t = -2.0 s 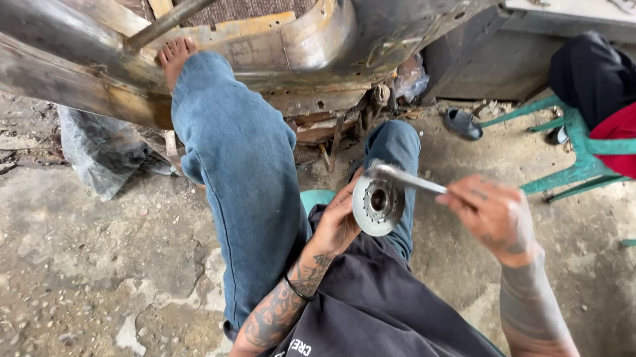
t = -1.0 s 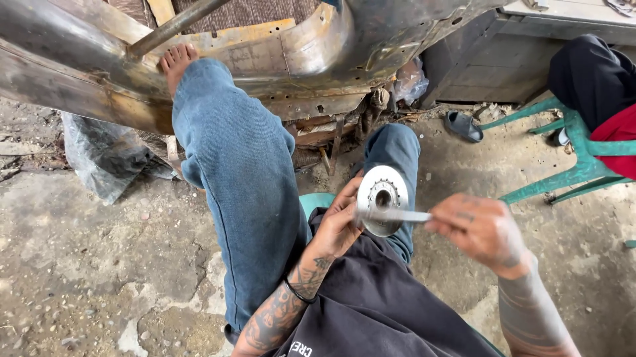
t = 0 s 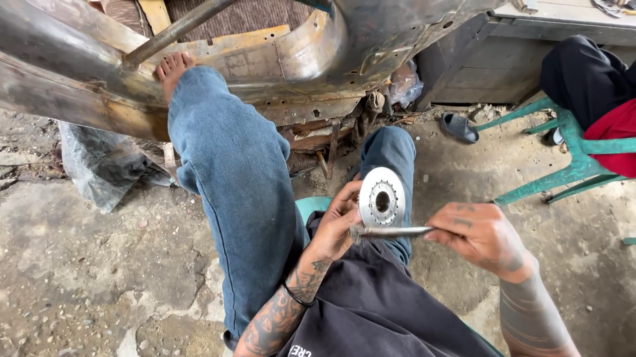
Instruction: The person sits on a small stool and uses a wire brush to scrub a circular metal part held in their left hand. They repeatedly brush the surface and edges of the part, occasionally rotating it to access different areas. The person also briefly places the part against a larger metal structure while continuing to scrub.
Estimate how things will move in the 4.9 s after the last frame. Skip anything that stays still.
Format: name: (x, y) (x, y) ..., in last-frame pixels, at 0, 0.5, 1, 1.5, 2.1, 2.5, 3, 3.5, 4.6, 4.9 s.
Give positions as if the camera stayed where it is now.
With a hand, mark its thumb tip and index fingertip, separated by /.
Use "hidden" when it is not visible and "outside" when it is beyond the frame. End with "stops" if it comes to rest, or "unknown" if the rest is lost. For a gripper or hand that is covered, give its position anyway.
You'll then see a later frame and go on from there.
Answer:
wire brush: (392, 233) (407, 198) (406, 186) (400, 225) (396, 232) (406, 193) (393, 234) (410, 195) (404, 218) (414, 219)
right hand: (426, 238)/(426, 228) (438, 213)/(440, 207) (440, 207)/(445, 200) (434, 234)/(432, 224) (431, 238)/(428, 230) (438, 208)/(441, 202) (427, 238)/(425, 230) (443, 211)/(444, 204) (433, 227)/(431, 218) (442, 227)/(445, 225)

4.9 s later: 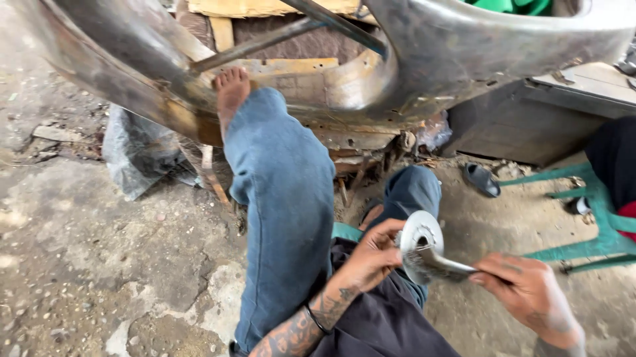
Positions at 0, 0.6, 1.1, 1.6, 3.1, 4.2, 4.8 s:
round metal gear disc: (421, 245) (402, 242) (401, 250) (405, 248) (419, 247) (411, 241) (409, 241)
wire brush: (443, 265) (422, 251) (443, 254) (445, 238) (446, 226) (425, 258) (430, 227)
left hand: (404, 254)/(414, 227) (389, 252)/(392, 232) (399, 253)/(395, 233) (403, 246)/(400, 234) (403, 255)/(409, 231) (397, 250)/(402, 230) (396, 251)/(397, 230)
right hand: (472, 278)/(475, 276) (457, 264)/(457, 257) (475, 266)/(478, 271) (480, 254)/(483, 257) (472, 251)/(478, 245) (461, 270)/(460, 269) (461, 251)/(460, 250)

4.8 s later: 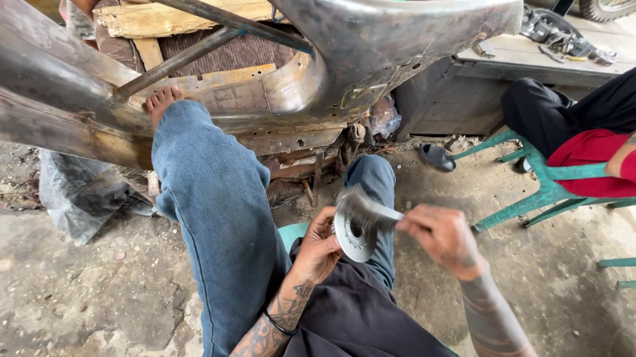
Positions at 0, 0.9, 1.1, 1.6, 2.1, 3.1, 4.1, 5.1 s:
round metal gear disc: (355, 228) (354, 226) (348, 224) (355, 227) (355, 225) (352, 219) (307, 226) (232, 116)
wire brush: (373, 210) (374, 205) (373, 210) (375, 203) (375, 198) (370, 231) (396, 171) (307, 184)
left hand: (343, 240)/(343, 219) (351, 240)/(341, 213) (345, 233)/(335, 210) (350, 240)/(341, 210) (349, 239)/(340, 208) (347, 233)/(339, 204) (304, 213)/(320, 210) (228, 105)/(226, 113)
right hand: (403, 227)/(403, 226) (401, 228)/(403, 233) (402, 228)/(406, 230) (408, 226)/(408, 226) (402, 216)/(404, 222) (392, 238)/(398, 249) (411, 188)/(414, 200) (320, 189)/(329, 196)

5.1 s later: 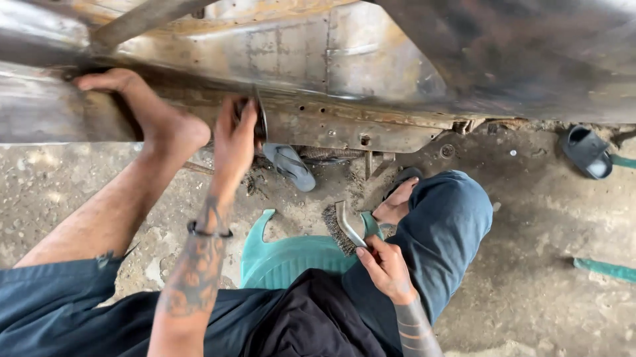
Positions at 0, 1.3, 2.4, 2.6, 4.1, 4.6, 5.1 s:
round metal gear disc: (258, 117) (311, 49) (284, 73) (284, 127) (273, 197) (287, 195) (251, 204)
wire brush: (347, 229) (354, 214) (364, 214) (401, 212) (268, 241) (322, 139) (323, 191)
left hand: (251, 103)/(253, 105) (312, 56)/(297, 38) (282, 66)/(273, 54) (182, 125)/(85, 72) (245, 193)/(263, 178) (264, 184)/(271, 196) (222, 200)/(230, 187)
right hand: (359, 249)/(369, 259) (362, 240)/(374, 256) (372, 239)/(374, 254) (407, 234)/(401, 248) (303, 238)/(329, 238) (345, 158)/(355, 180) (348, 209)/(349, 216)

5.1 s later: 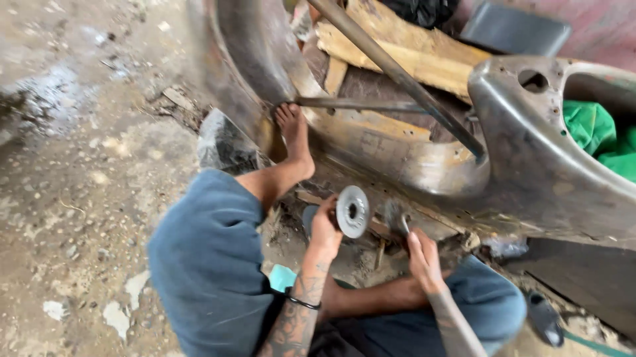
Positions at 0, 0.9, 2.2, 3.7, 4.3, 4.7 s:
round metal gear disc: (353, 211) (313, 199) (309, 197) (328, 198) stops
wire brush: (399, 220) (330, 169) (308, 171) (321, 185) (320, 197) (326, 191)
left hand: (336, 202)/(345, 196) (297, 203)/(306, 198) (286, 210)/(289, 183) (309, 211)/(312, 189) (312, 218)/(315, 194) (314, 216)/(317, 197)
right hand: (414, 233)/(407, 244) (358, 176)/(375, 176) (332, 177)/(355, 206) (348, 183)/(367, 203) (352, 194)/(366, 208) (358, 192)/(369, 205)

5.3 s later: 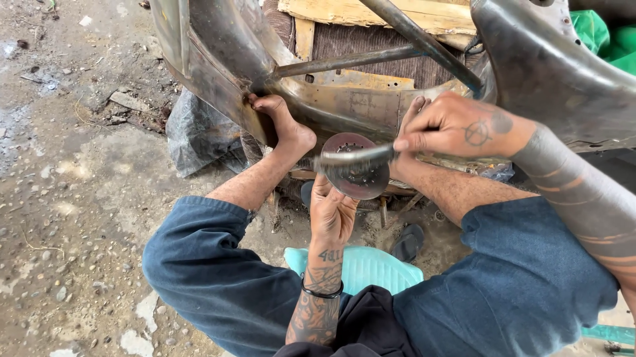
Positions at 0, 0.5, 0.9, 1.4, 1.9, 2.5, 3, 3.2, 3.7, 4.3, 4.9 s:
round metal gear disc: (355, 166) (355, 165) (350, 165) (345, 165) (347, 166) (345, 164) (342, 164) (342, 163) (349, 166) (345, 162) (335, 161)
wire brush: (358, 159) (356, 157) (356, 166) (355, 166) (356, 147) (355, 171) (353, 177) (352, 181) (352, 162) (352, 170) (372, 110)
left hand: (341, 186)/(335, 161) (340, 186)/(337, 159) (336, 187)/(329, 155) (334, 186)/(323, 154) (334, 183)/(323, 152) (333, 183)/(323, 154) (331, 183)/(319, 152) (332, 184)/(323, 153) (335, 185)/(327, 156) (336, 187)/(323, 152) (323, 179)/(317, 152)
right hand: (399, 145)/(401, 154) (397, 146)/(407, 158) (399, 145)/(410, 164) (398, 147)/(409, 164) (389, 141)/(411, 161) (388, 147)/(425, 168) (396, 155)/(412, 173) (393, 162)/(405, 180) (393, 148)/(412, 166) (395, 154)/(413, 172) (397, 112)/(416, 136)

